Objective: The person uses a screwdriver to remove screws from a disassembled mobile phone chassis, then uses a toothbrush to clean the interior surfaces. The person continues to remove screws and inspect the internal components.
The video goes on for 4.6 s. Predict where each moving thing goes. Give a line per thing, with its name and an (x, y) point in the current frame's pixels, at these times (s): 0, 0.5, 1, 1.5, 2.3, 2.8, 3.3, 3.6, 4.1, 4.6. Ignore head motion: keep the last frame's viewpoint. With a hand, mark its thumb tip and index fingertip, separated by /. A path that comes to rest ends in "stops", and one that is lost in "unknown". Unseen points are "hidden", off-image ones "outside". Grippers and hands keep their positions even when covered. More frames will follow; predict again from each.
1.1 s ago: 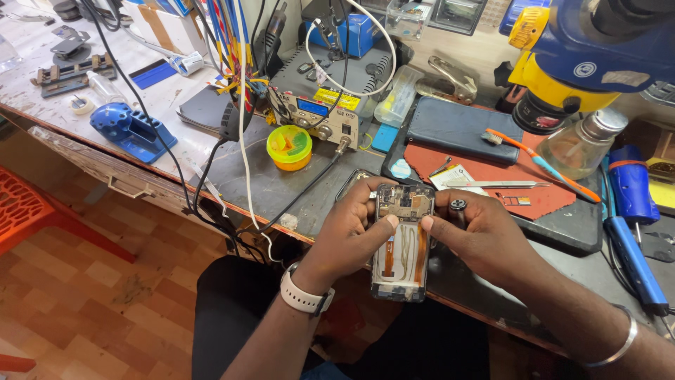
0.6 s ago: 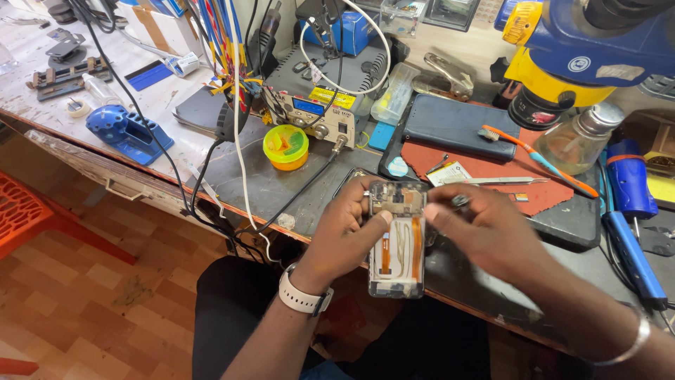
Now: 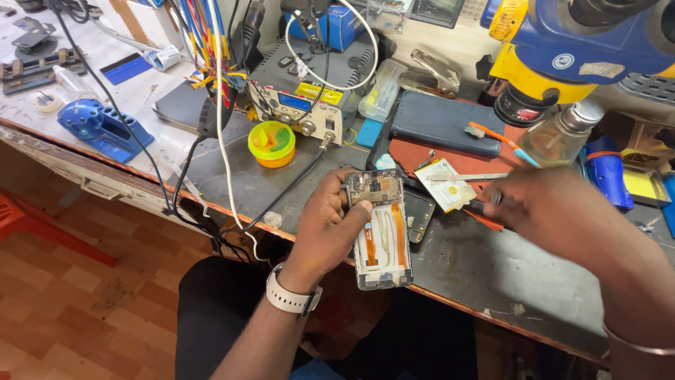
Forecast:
disassembled phone chassis: (380, 229) (380, 230) (392, 234) (392, 235) (392, 236) (390, 237) (386, 237) (399, 232) stops
precision screwdriver with round silver cap: (496, 197) (486, 166) (440, 215) (438, 219) (440, 217) (436, 223) (433, 224) (446, 210) stops
left hand: (368, 206)/(367, 179) (369, 206)/(369, 180) (381, 226)/(378, 181) (376, 215)/(378, 184) (377, 217)/(382, 188) (376, 217)/(380, 190) (376, 215)/(380, 191) (370, 218)/(384, 180) (375, 212)/(383, 194) (372, 214)/(386, 195)
right hand: (493, 215)/(498, 207) (484, 170)/(484, 160) (406, 220)/(402, 201) (406, 224)/(402, 205) (406, 222)/(406, 210) (404, 228)/(409, 216) (401, 226)/(403, 221) (413, 217)/(412, 208) (411, 223)/(413, 214) (410, 221)/(412, 217)

